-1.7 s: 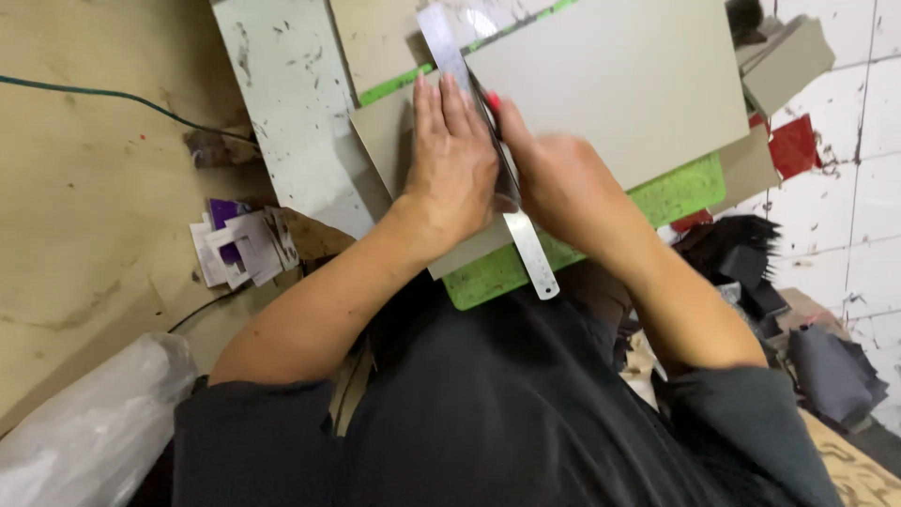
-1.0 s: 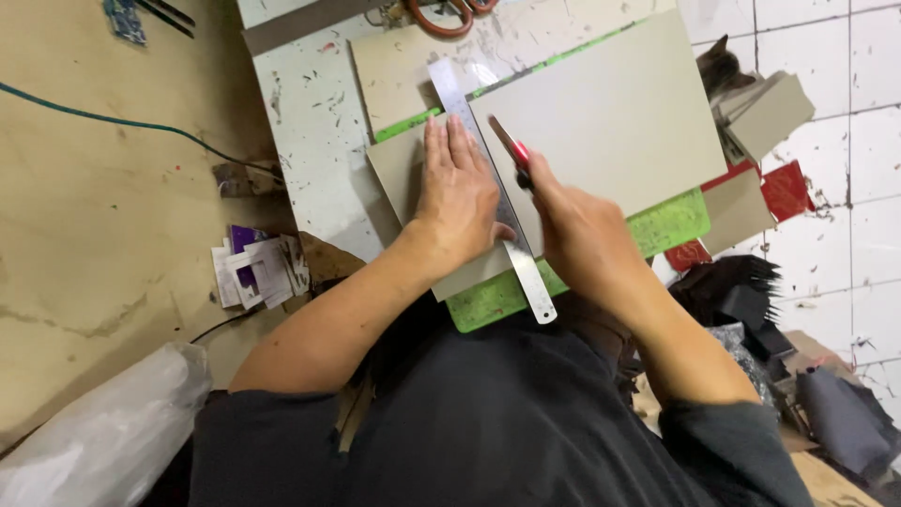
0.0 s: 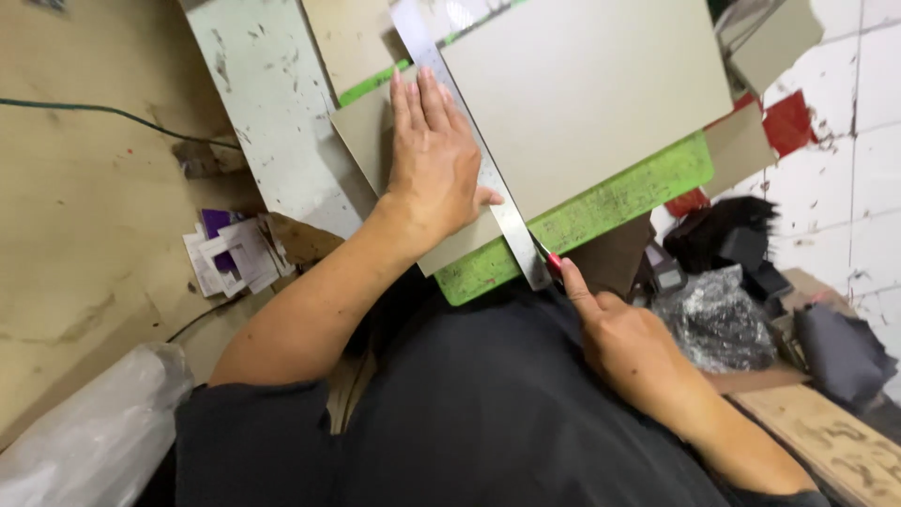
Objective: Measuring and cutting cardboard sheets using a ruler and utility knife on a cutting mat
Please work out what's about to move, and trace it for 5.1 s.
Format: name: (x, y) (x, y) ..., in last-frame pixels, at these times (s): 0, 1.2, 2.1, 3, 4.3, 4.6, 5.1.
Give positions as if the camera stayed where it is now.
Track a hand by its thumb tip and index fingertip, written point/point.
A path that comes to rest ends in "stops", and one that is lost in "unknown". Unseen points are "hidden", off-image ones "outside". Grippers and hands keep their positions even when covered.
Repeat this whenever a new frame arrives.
steel ruler: (474, 144) (472, 148) (592, 55) (593, 64) (593, 64) (593, 64) (587, 51)
red utility knife: (555, 263) (552, 265) (588, 138) (605, 152) (605, 152) (605, 152) (632, 122)
narrow grey cardboard piece: (383, 155) (380, 157) (441, 213) (497, 215) (497, 186) (523, 179) (539, 133)
left hand: (504, 204)/(449, 88) (497, 208)/(442, 97) (402, 153)/(372, 136) (456, 172)/(403, 90) (450, 122)/(444, 91) (467, 80)/(470, 52) (522, 70)/(495, 28)
right hand: (598, 336)/(568, 261) (587, 335)/(562, 262) (581, 180)/(609, 136) (528, 300)/(526, 242) (750, 169)/(742, 170) (717, 164)/(744, 141) (631, 168)/(649, 117)

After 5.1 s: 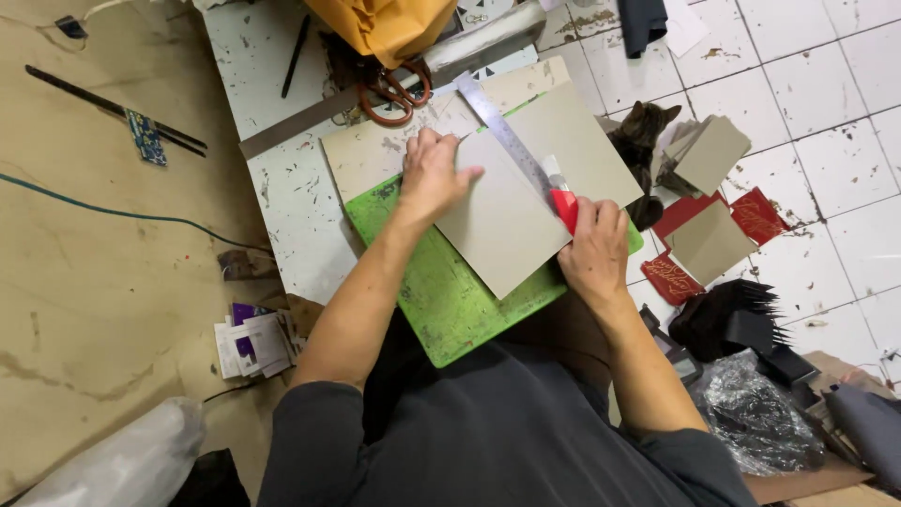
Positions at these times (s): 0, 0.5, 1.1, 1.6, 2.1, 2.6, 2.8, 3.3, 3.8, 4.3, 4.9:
steel ruler: (524, 159) (540, 151) (578, 130) (533, 137) stops
red utility knife: (563, 203) (579, 202) (610, 207) (573, 223) stops
narrow grey cardboard piece: (500, 218) (505, 222) (425, 283) (459, 257) (467, 261) (469, 264) (468, 260) (471, 258) (458, 264) (419, 266) (430, 253)
large grey cardboard sheets: (570, 155) (564, 156) (464, 184) (467, 189) (484, 239) (502, 253) (505, 249) (491, 250) (491, 192) (494, 219) (504, 210)
left hand: (480, 175)/(458, 151) (497, 184)/(455, 148) (404, 239)/(401, 237) (422, 255)/(391, 233) (404, 276)/(369, 252) (409, 276)/(383, 251) (407, 267)/(386, 247) (401, 266)/(384, 239) (382, 261)/(377, 255) (398, 216)/(398, 209) (410, 201)/(403, 193)
right hand: (576, 239)/(579, 199) (569, 217)/(592, 194) (594, 213)/(617, 193) (518, 252)/(531, 202) (541, 261)/(544, 231) (543, 266)/(550, 229) (542, 264)/(548, 228) (537, 259)/(535, 227) (538, 289)/(531, 276) (468, 324)/(465, 336) (474, 332)/(471, 349)

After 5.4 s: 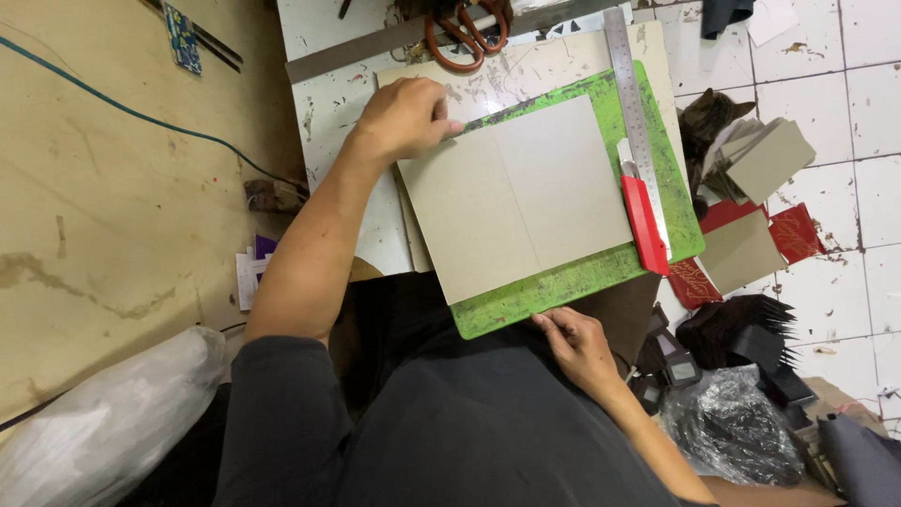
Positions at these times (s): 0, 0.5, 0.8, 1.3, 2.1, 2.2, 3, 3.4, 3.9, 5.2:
steel ruler: (636, 130) (636, 130) (636, 130) (626, 92) (628, 114) (629, 124) (548, 162) (553, 161) (559, 154) (531, 142)
red utility knife: (642, 214) (642, 214) (625, 176) (641, 173) (684, 214) (684, 219) (608, 249) (606, 249) (606, 239) (476, 189)
narrow grey cardboard piece: (470, 215) (461, 183) (463, 181) (455, 177) stops
large grey cardboard sheets: (559, 184) (551, 157) stops
green cutting mat: (563, 268) (538, 216) stops
left hand: (461, 129)/(435, 129) (437, 105)/(423, 97) (449, 139)/(414, 89) (394, 174)/(372, 152) (406, 193)/(374, 162) (408, 222)/(384, 189) (410, 233)/(394, 200) (478, 200)/(452, 144) (510, 220)/(488, 123) (430, 260)/(405, 230)
right hand: (537, 319)/(535, 326) (534, 293)/(545, 306) (611, 210)/(641, 176) (637, 221)/(660, 182) (665, 230)/(682, 240) (660, 237)/(681, 232) (591, 260)/(594, 237) (593, 259)/(599, 233) (591, 258)/(599, 233) (490, 215)/(507, 169)

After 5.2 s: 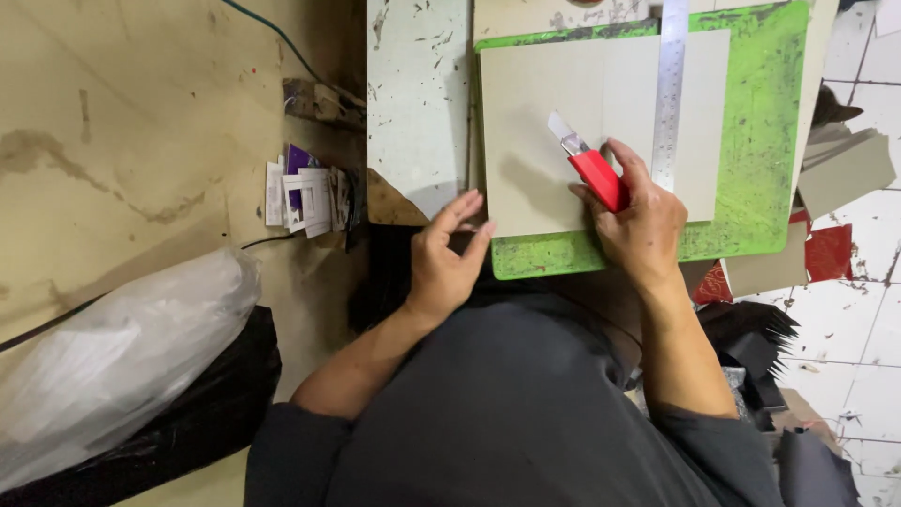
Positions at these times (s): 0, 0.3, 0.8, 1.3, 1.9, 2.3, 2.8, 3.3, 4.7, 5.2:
left hand: (494, 228)/(475, 188) (501, 243)/(484, 197) (496, 245)/(474, 197) (501, 247)/(485, 197) (509, 236)/(502, 217) (511, 235)/(503, 219) (510, 235)/(506, 220) (506, 236)/(505, 223) (485, 94)/(480, 70) (486, 105)/(480, 75)
right hand: (573, 192)/(610, 144) (573, 194)/(605, 148) (574, 195)/(605, 149) (573, 193)/(604, 148) (574, 190)/(605, 146) (575, 189)/(604, 141) (568, 196)/(603, 139) (579, 198)/(602, 141) (584, 196)/(604, 148) (599, 225)/(601, 151)

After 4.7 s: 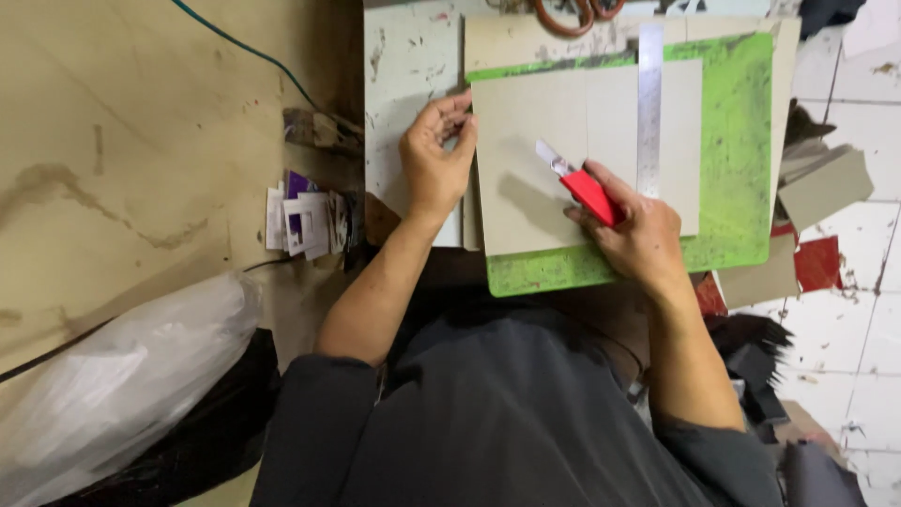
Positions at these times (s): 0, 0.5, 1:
left hand: (474, 119)/(469, 97) (476, 129)/(470, 102) (487, 226)/(480, 212)
right hand: (572, 213)/(589, 167) (587, 240)/(587, 170) (575, 232)/(585, 165)

